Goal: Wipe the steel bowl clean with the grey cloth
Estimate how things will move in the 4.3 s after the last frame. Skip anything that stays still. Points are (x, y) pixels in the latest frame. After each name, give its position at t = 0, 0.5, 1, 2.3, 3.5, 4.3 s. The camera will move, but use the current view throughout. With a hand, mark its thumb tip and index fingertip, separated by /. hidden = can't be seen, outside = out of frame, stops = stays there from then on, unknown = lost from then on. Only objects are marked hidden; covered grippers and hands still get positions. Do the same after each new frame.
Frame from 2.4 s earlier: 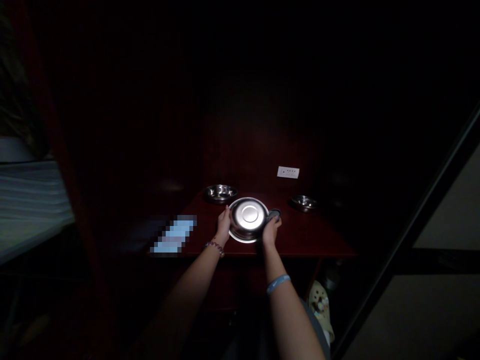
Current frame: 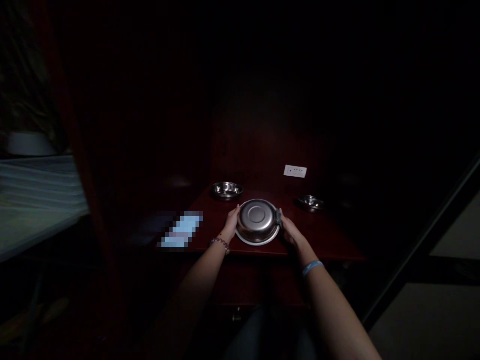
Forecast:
large steel bowl: (258, 221) (257, 222) (252, 215) (261, 211) (266, 210) (260, 211)
left hand: (242, 206)/(245, 208) (243, 206)/(245, 209) (231, 204)/(236, 210) (245, 207)/(247, 209) (245, 205)/(249, 208) unknown
right hand: (279, 209)/(268, 215) (280, 211)/(269, 217) (274, 212)/(263, 215) (281, 217)/(269, 213) (288, 215)/(278, 211) (281, 214)/(271, 213)

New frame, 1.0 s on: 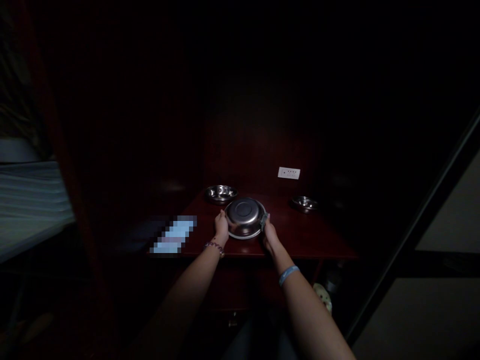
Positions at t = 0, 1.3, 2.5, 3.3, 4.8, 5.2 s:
large steel bowl: (245, 218) (254, 213) (260, 212) (254, 213) stops
grey cloth: (265, 221) (269, 222) (278, 221) (270, 220) (278, 223) (275, 222)
left hand: (225, 208)/(229, 213) (238, 209)/(241, 212) (238, 208)/(242, 210) unknown
right hand: (268, 214)/(256, 217) (274, 218)/(263, 215) (281, 216)/(272, 212) (275, 215)/(265, 214) (278, 216)/(272, 215) (276, 217)/(269, 216)

